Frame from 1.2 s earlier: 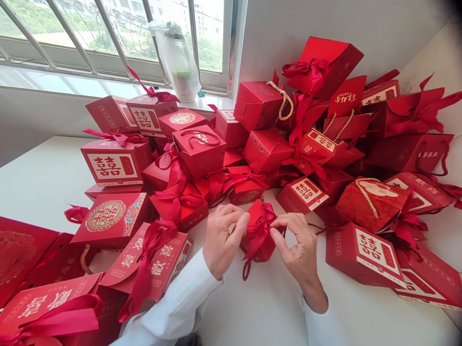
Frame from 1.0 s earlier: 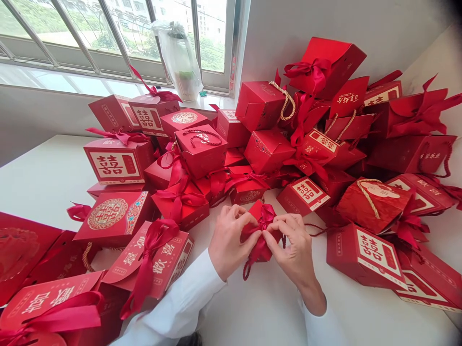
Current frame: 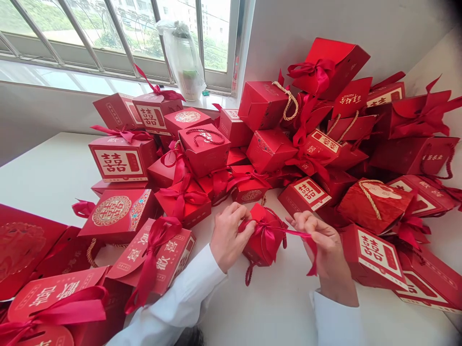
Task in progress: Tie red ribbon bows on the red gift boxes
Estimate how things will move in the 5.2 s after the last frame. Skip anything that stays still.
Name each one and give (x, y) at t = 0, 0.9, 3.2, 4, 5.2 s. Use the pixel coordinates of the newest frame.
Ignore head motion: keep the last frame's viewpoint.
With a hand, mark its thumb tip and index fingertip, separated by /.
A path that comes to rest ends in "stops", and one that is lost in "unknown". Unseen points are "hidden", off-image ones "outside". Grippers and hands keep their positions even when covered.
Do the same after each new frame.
small red gift box with red ribbon: (262, 237) (268, 239) (270, 233) (268, 238) (268, 222)
left hand: (250, 220)/(249, 227) (261, 219)/(257, 221) (275, 266)/(271, 274) (257, 216)/(262, 227) (258, 216)/(258, 220)
right hand: (310, 232)/(312, 241) (332, 215)/(330, 212) (313, 217)/(304, 215) (277, 225)/(280, 229) (280, 214)/(274, 210)

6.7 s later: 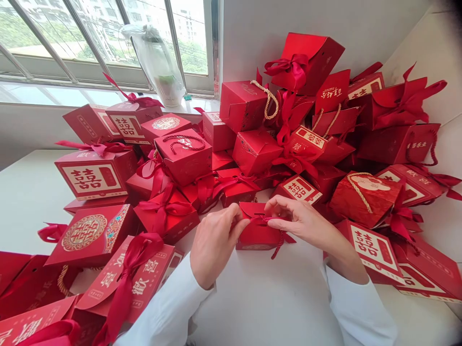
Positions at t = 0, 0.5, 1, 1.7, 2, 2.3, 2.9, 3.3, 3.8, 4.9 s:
left hand: (244, 218)/(236, 228) (245, 214)/(240, 227) (245, 227)/(247, 222) (238, 224)/(243, 226) (238, 224)/(239, 226) (230, 218)/(234, 222) (230, 219)/(233, 225) (237, 217)/(236, 229) (233, 216)/(234, 230) (257, 217)/(255, 216)
right hand: (270, 221)/(268, 218) (260, 221)/(258, 227) (257, 220)/(250, 220) (256, 221)/(256, 225) (258, 217)/(255, 221) (259, 216)/(259, 222) (251, 218)/(251, 219) (252, 217)/(250, 219) (254, 207)/(255, 216) (269, 217)/(269, 220)

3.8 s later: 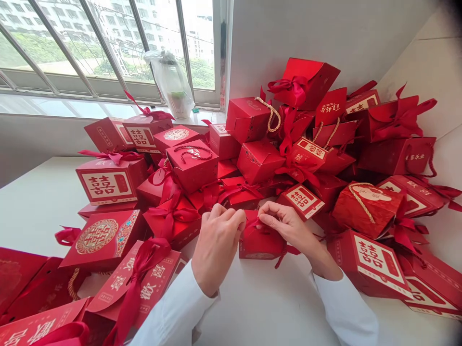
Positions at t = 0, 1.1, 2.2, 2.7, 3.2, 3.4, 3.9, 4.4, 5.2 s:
left hand: (239, 223)/(240, 237) (262, 224)/(260, 224) (254, 224)/(260, 221) (256, 235)/(267, 226) (255, 236)/(254, 240) (255, 233)/(250, 242) (254, 224)/(250, 232) (258, 216)/(254, 227) (241, 231)/(230, 243)
right hand: (259, 215)/(260, 223) (274, 225)/(274, 228) (275, 229)/(274, 223) (272, 222)/(269, 217) (272, 222)/(269, 218) (275, 216)/(270, 212) (280, 226)/(272, 219) (274, 227)/(274, 231) (274, 230)/(275, 233)

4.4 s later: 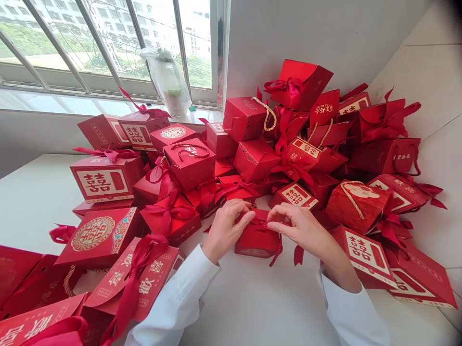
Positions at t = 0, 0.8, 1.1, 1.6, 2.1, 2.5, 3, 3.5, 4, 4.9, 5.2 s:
left hand: (254, 212)/(249, 223) (237, 227)/(226, 239) (254, 219)/(257, 224) (255, 223)/(259, 233) (258, 224)/(260, 231) (258, 224)/(260, 230) (254, 223)/(258, 227) (254, 226)/(260, 229) (249, 223)/(246, 228) (241, 227)/(231, 236) (235, 232)/(230, 241)
right hand: (268, 223)/(269, 227) (269, 226)/(270, 229) (265, 228)/(268, 230) (266, 229)/(264, 235) (267, 226)/(267, 234) (268, 227)/(270, 236) (268, 228)/(269, 233) (277, 230)/(274, 225) (276, 233)/(273, 225) (271, 232)/(279, 236) (271, 230)/(280, 233)

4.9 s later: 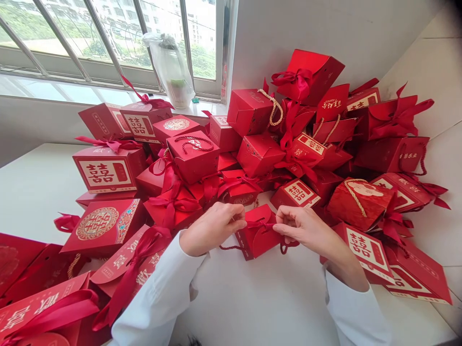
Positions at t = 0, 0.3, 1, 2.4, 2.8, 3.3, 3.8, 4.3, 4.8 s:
left hand: (244, 221)/(235, 229) (238, 226)/(233, 234) (260, 223)/(261, 230) (253, 206)/(251, 219) (250, 225)/(239, 231) (258, 229)/(239, 239) (247, 220)/(241, 231) (256, 224)/(243, 237) (250, 230)/(239, 241)
right hand: (274, 227)/(282, 231) (274, 225)/(282, 228) (275, 223)/(276, 218) (337, 224)/(331, 215) (276, 226)/(277, 228) (277, 225)/(280, 229) (276, 223)/(278, 226) (271, 224)/(269, 217) (274, 227)/(272, 218)

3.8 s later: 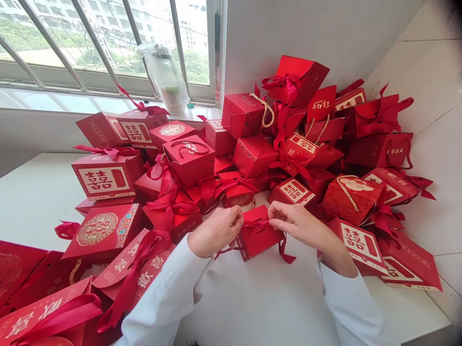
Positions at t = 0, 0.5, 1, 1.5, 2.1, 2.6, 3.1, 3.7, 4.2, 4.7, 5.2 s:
small red gift box with red ribbon: (258, 233) (259, 235) (261, 236) (259, 238) (258, 240) (260, 245) (252, 248) stops
left hand: (244, 220)/(238, 230) (252, 223)/(240, 237) (247, 229)/(236, 240) (249, 240)/(241, 249) (257, 240)/(256, 248) (274, 244)/(275, 244) (265, 233)/(266, 231) (261, 246)/(266, 247) (263, 246)/(266, 243) (261, 234)/(266, 230) (262, 241)/(261, 221)
right hand: (272, 221)/(274, 224) (267, 222)/(265, 216) (270, 225)/(268, 217) (268, 225)/(265, 218) (265, 227)/(262, 223) (269, 229)/(263, 222) (260, 233)/(261, 224) (268, 230)/(269, 221) (268, 229)/(269, 224) (279, 239)/(274, 230) (279, 219)/(278, 215)

